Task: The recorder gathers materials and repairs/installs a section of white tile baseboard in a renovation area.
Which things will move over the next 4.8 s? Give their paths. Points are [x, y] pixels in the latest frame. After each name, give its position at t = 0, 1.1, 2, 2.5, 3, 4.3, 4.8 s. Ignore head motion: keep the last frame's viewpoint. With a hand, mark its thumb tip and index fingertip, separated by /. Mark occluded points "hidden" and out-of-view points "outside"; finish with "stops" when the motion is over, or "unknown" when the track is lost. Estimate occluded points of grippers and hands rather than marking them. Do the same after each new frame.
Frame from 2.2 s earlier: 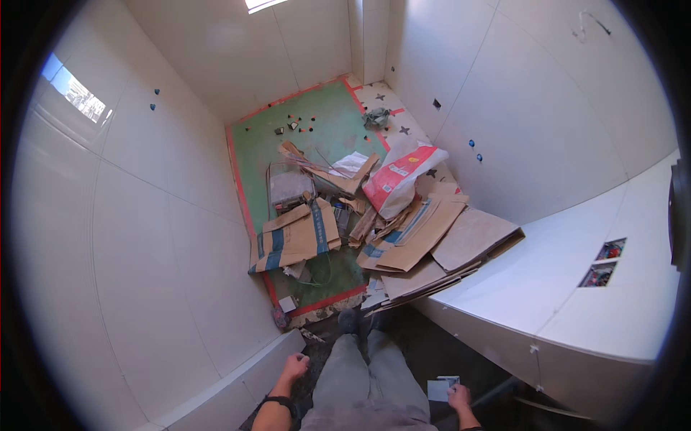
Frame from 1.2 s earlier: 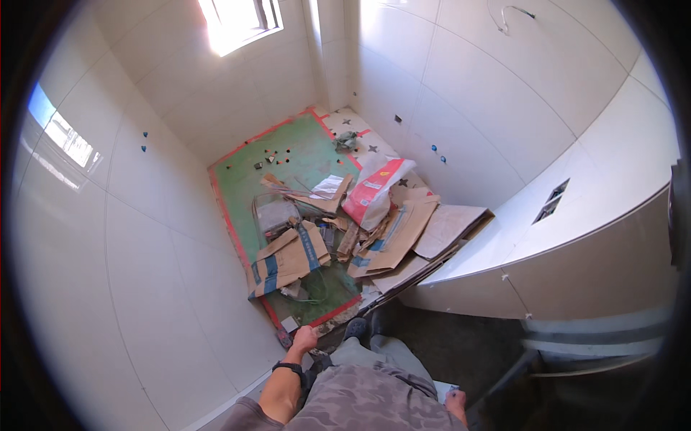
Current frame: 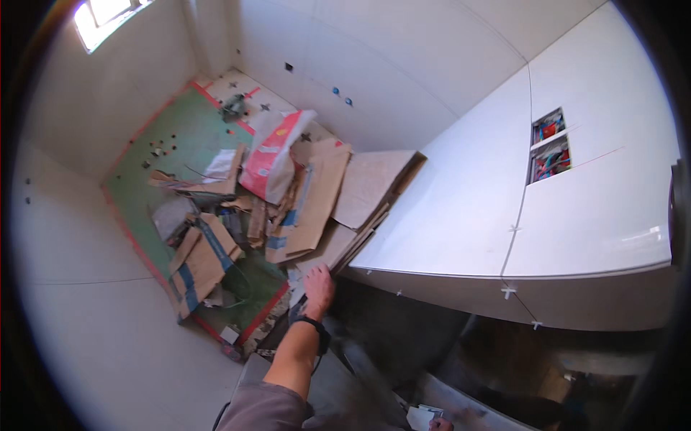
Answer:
small square tile piece: [421, 418] [417, 413] [509, 358] [556, 330] hidden [544, 361] [553, 374]
left hand: [340, 279]/[333, 270] [323, 297]/[311, 293] [473, 270]/[470, 267] [585, 287]/[582, 284] [591, 282]/[588, 279] [592, 288]/[591, 285] [590, 328]/[588, 326]
right hand: [436, 422]/[438, 422] [428, 416]/[424, 418] [512, 364]/[507, 366] [558, 336]/[553, 338] [565, 293]/[562, 291] [545, 367]/[541, 368] [553, 379]/[549, 379]

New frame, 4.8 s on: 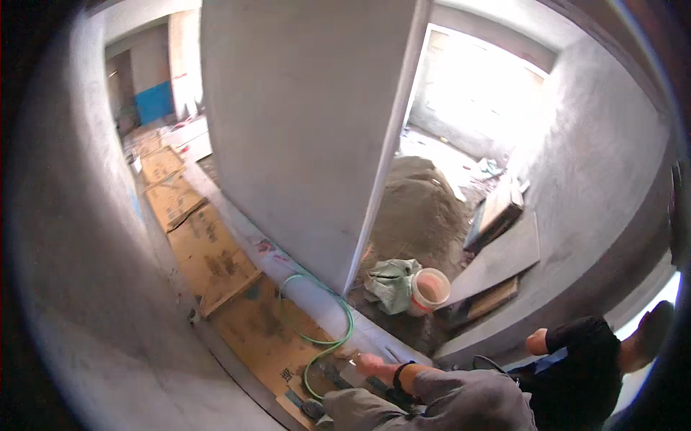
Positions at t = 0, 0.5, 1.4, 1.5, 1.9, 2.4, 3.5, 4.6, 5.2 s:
small square tile piece: [352, 372] [361, 339] [242, 237] [228, 230] [196, 205] [163, 168] [161, 123] [171, 144] [170, 126]
left hand: outside [228, 349]/[221, 344] [231, 236]/[234, 239] [221, 229]/[223, 234] [188, 201]/[190, 209] [160, 165]/[160, 171] [157, 124]/[159, 126] [158, 118]/[158, 119] [134, 143]/[134, 145]
right hand: [359, 365]/[361, 364] [368, 335]/[370, 337] [252, 229]/[254, 236] [239, 223]/[242, 229] [206, 199]/[208, 204] [173, 162]/[174, 168] [164, 120]/[164, 124] [170, 142]/[172, 145] [169, 125]/[171, 127]

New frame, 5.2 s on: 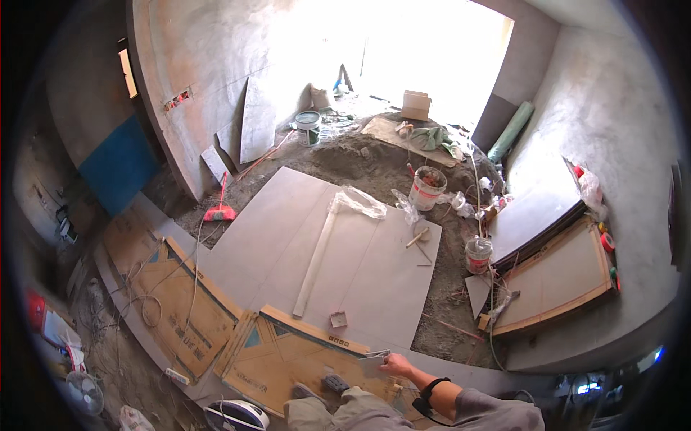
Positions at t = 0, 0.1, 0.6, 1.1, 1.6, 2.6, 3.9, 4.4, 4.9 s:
small square tile piece: [373, 365] [371, 367] [354, 396] [326, 362] [325, 376] [335, 370] [196, 277] [157, 300] [127, 306]
left hand: outside outside [215, 403]/[217, 404] [199, 381]/[201, 383] [199, 371]/[202, 373] [203, 384]/[204, 386] outside [186, 397]/[191, 396] [155, 409]/[158, 409]
right hand: [379, 369]/[383, 366] [375, 371]/[381, 367] [356, 398]/[368, 399] [328, 366]/[337, 369] [329, 380]/[338, 381] [334, 371]/[344, 371] [194, 277]/[198, 272] [156, 298]/[159, 295] [126, 305]/[131, 300]

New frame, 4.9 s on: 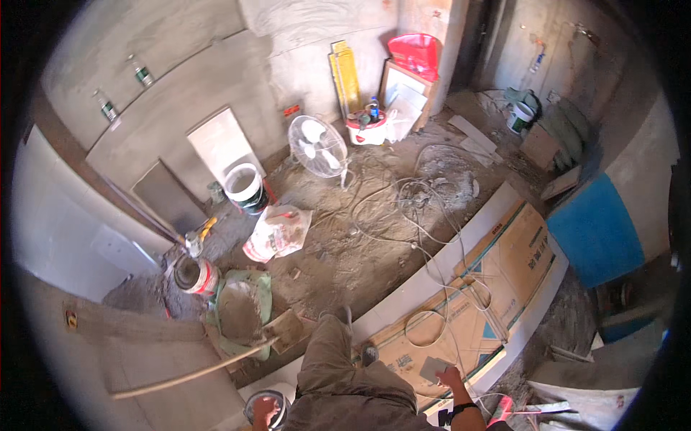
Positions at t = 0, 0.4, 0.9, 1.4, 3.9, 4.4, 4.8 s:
small square tile piece: [434, 370] [416, 361] [397, 331] [407, 301] [459, 358] [484, 322] [473, 320]
left hand: [275, 400]/[276, 402] [277, 299]/[275, 302] [310, 224]/[308, 225] [320, 202]/[322, 207] outside outside [386, 394]/[378, 394]
right hand: [433, 375]/[439, 377] [416, 373]/[416, 379] [398, 351]/[400, 354] [396, 320]/[398, 324] [458, 326]/[457, 317] [484, 309]/[489, 305] [474, 308]/[475, 308]

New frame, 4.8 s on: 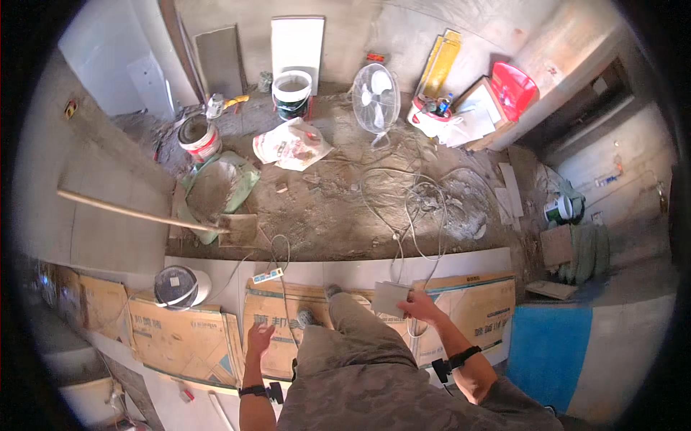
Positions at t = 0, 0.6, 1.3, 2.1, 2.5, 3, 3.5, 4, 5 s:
small square tile piece: [390, 300] [423, 202] [415, 276] [413, 260] stops
white power strip with blue sockets: [268, 276] [268, 276] hidden hidden hidden hidden hidden hidden [286, 253]
dark power cord with plug: [421, 200] [421, 200] [421, 200] [437, 192] [445, 189] [420, 195] [421, 192] [399, 188] [354, 200]
left hand: [279, 327]/[274, 323] [287, 303]/[286, 304] [316, 253]/[314, 254] [314, 230]/[314, 230] [333, 217]/[331, 215] [400, 198]/[402, 190] [391, 185]/[392, 184] [364, 198]/[358, 195] [294, 258]/[292, 262]
right hand: [404, 304]/[406, 305] [414, 233]/[418, 238] [417, 292]/[420, 294] [436, 193]/[440, 194] [448, 192]/[451, 191] [425, 204]/[423, 200] [451, 205]/[453, 204] [413, 200]/[413, 205] [358, 199]/[346, 199]

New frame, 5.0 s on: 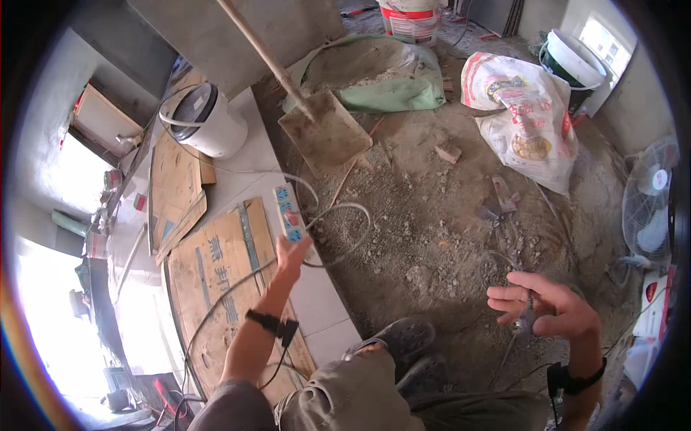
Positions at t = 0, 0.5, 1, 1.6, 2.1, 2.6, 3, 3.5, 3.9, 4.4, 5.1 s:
white power strip with blue sockets: [290, 215] [444, 222] [450, 228] [441, 239] [446, 253] [436, 243] [422, 227] [373, 240] hidden hidden hidden
dark power cord with plug: [518, 296] [465, 288] [477, 291] [456, 262] [456, 263] [422, 261] [402, 260] [401, 267] hidden hidden hidden
left hand: [306, 239]/[301, 240] [443, 266]/[435, 245] [448, 253]/[451, 245] [456, 277]/[462, 246] [460, 276]/[472, 248] [458, 265]/[454, 245] [434, 241]/[431, 230] [381, 238]/[387, 245] [412, 229]/[407, 233] [461, 242]/[451, 225] [498, 327]/[505, 282]
right hand: [537, 321]/[513, 274] [477, 298]/[483, 286] [497, 303]/[503, 293] [488, 276]/[482, 289] [481, 275]/[476, 288] [444, 275]/[446, 282] [426, 290]/[433, 288] [500, 340]/[500, 337] outside outside outside

